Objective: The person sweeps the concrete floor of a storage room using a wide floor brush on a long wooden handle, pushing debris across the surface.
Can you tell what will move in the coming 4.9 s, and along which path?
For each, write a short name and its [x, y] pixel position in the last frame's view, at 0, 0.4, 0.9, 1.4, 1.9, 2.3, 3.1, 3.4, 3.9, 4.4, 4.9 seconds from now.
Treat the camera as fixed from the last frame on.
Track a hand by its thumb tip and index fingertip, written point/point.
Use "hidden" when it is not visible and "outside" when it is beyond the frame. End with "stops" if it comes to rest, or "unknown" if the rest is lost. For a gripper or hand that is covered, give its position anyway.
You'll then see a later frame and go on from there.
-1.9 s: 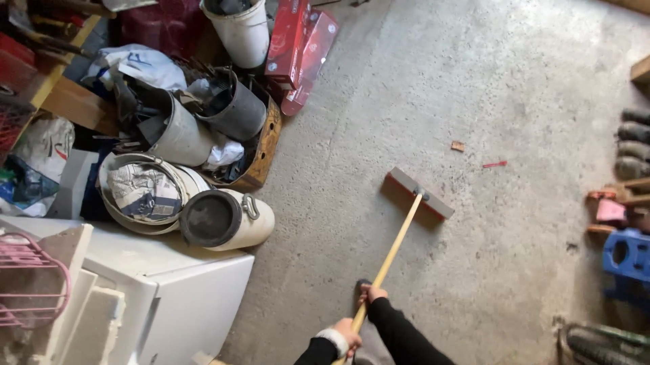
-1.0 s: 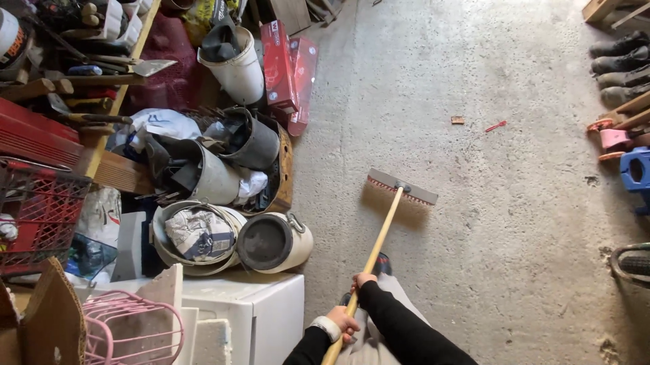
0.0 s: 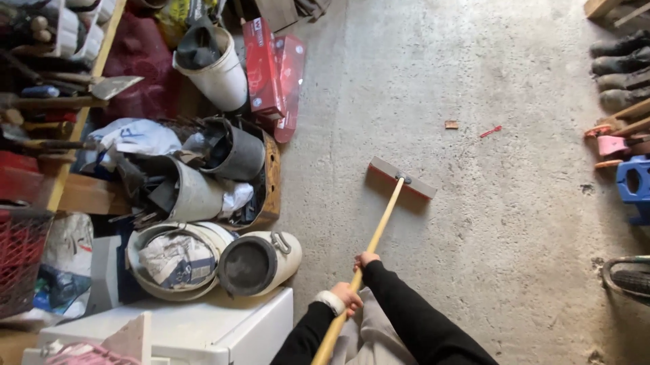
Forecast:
wide floor brush with long wooden handle: [378, 234] [364, 244] [351, 250] [362, 232] [346, 236] [326, 250] [378, 188] [389, 198] [378, 231] [389, 244] [418, 272]
left hand: [361, 305]/[353, 297] [344, 339]/[333, 329] [331, 347]/[330, 335] [353, 294]/[347, 288] [336, 328]/[328, 319] [333, 345]/[321, 340] [372, 268]/[367, 260] [371, 284]/[367, 277] [357, 300]/[350, 296] [373, 326]/[390, 296] outside
right hand: [358, 258]/[357, 257] [338, 285]/[340, 285] [324, 293]/[327, 294] [345, 246]/[348, 248] [330, 272]/[332, 271] [316, 295]/[319, 296] [360, 223]/[366, 222] [365, 238]/[368, 237] [351, 254]/[355, 258] [384, 252]/[390, 248] [399, 293]/[410, 269]

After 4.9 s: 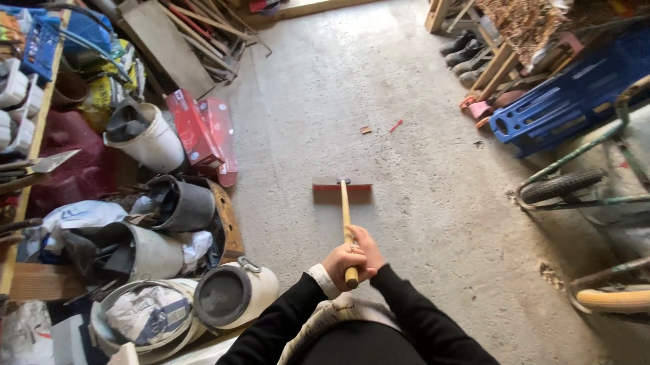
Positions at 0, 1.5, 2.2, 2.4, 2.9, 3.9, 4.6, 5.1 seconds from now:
wide floor brush with long wooden handle: [346, 215] [339, 214] [369, 216] [369, 212] [369, 220] [368, 171] [336, 226] [332, 227]
left hand: [375, 269]/[358, 274] [340, 227]/[344, 239] [381, 242]/[385, 258] [380, 243]/[384, 259] [384, 256]/[390, 268] [374, 193]/[374, 203] [342, 247]/[331, 249] [330, 271]/[324, 277]
right hand: [347, 247]/[347, 224] [352, 240]/[358, 230] [381, 243]/[388, 255] [381, 250]/[388, 266] [388, 278]/[390, 295] [371, 201]/[372, 211] [328, 251]/[327, 258] [333, 247]/[339, 251]

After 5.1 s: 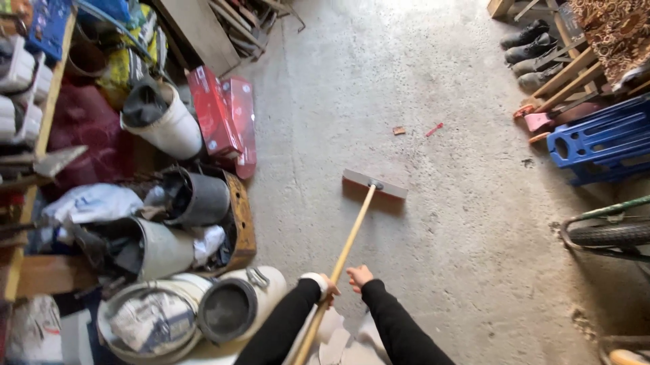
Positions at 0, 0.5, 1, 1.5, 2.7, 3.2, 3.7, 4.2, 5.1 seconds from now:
wide floor brush with long wooden handle: [348, 244] [346, 209] [316, 204] [308, 190] [295, 167] [265, 189] [305, 153] [293, 175] [321, 127]
left hand: [340, 293]/[334, 297] [315, 261]/[317, 262] [285, 269]/[286, 266] [277, 249]/[281, 244] [247, 230]/[248, 226] [207, 255]/[211, 250] [270, 199]/[272, 201] [243, 237]/[245, 235] [299, 141]/[299, 156]
right hand: [347, 269]/[353, 271] [321, 240]/[325, 243] [293, 231]/[292, 239] [280, 226]/[279, 230] [266, 194]/[264, 194] [226, 220]/[226, 221] [288, 182]/[286, 180] [261, 206]/[259, 206] [308, 147]/[308, 157]

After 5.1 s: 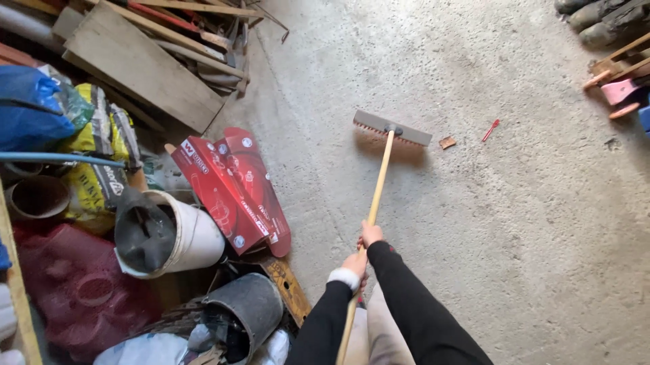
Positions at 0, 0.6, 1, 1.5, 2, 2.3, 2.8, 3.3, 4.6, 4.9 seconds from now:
wide floor brush with long wooden handle: [376, 203] [390, 244] [405, 234] [407, 220] [347, 245] [309, 259] [299, 235] [318, 219] [337, 206] [356, 187]
left hand: [368, 250]/[371, 265] [363, 351]/[355, 341] [393, 319]/[387, 308] [388, 317]/[382, 311] [328, 361]/[322, 354] outside/[287, 364] [268, 330]/[269, 320] [289, 299]/[295, 287] [310, 298]/[305, 291] [335, 262]/[332, 257]
right hand: [360, 222]/[362, 231] [356, 293]/[360, 299] [381, 266]/[379, 286] [378, 260]/[380, 269] [318, 304]/[321, 305] [278, 324]/[280, 325] [272, 274]/[274, 279] [296, 252]/[300, 257] [322, 236]/[314, 253] [346, 209]/[342, 226]

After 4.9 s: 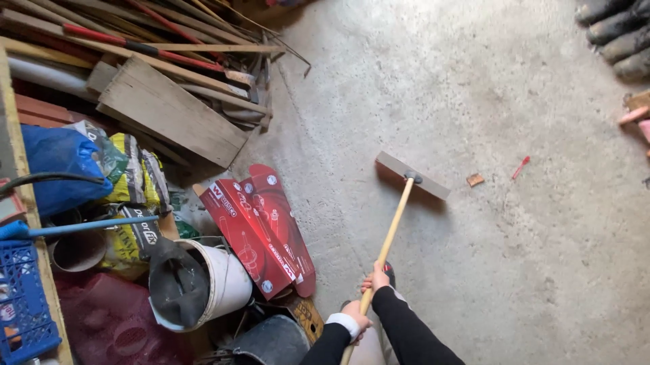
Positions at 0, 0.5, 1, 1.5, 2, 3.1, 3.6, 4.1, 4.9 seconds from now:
wide floor brush with long wooden handle: [389, 238] [372, 247] [359, 237] [373, 215] [372, 252] [437, 238] [468, 299] [491, 335] [533, 313]
left hand: [371, 322]/[367, 316] [352, 349]/[346, 335] [329, 323]/[328, 315] [326, 289]/[327, 283] [319, 332]/[324, 316] [423, 342]/[421, 333] outside outside outside
right hand: [377, 258]/[374, 277] [343, 297]/[345, 303] [339, 260]/[330, 284] [342, 242]/[343, 249] [331, 287]/[333, 287] [409, 282]/[411, 288] [436, 341]/[444, 341] [460, 364]/outside outside

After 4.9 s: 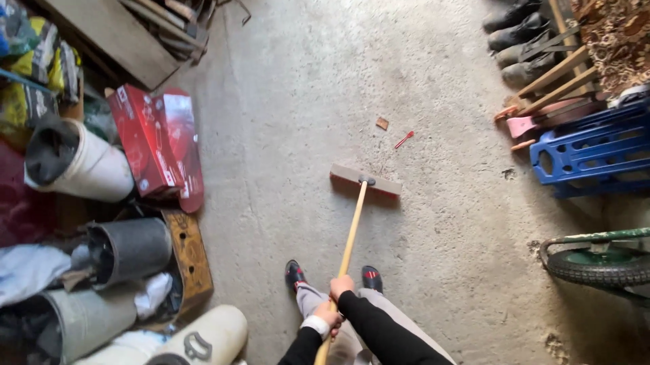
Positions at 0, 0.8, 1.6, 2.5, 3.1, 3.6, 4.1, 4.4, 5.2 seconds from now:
wide floor brush with long wooden handle: [351, 236] [374, 241] [382, 195] [376, 235] [375, 208] [377, 196] [406, 252] [413, 274] [464, 267]
left hand: [342, 318]/[340, 314] [374, 330]/[370, 322] [383, 267]/[383, 265] [374, 330]/[372, 324] [378, 276]/[378, 274] [374, 274]/[370, 268] [395, 337]/[390, 331] [411, 348]/[406, 346] [474, 349]/[467, 343]
right hand: [336, 283]/[334, 288] [356, 290]/[360, 294] [369, 237]/[373, 236] [359, 291]/[364, 294] [368, 253]/[369, 252] [360, 243]/[363, 240] [381, 300]/[384, 301] [391, 307]/[396, 309] [443, 303]/[444, 306]

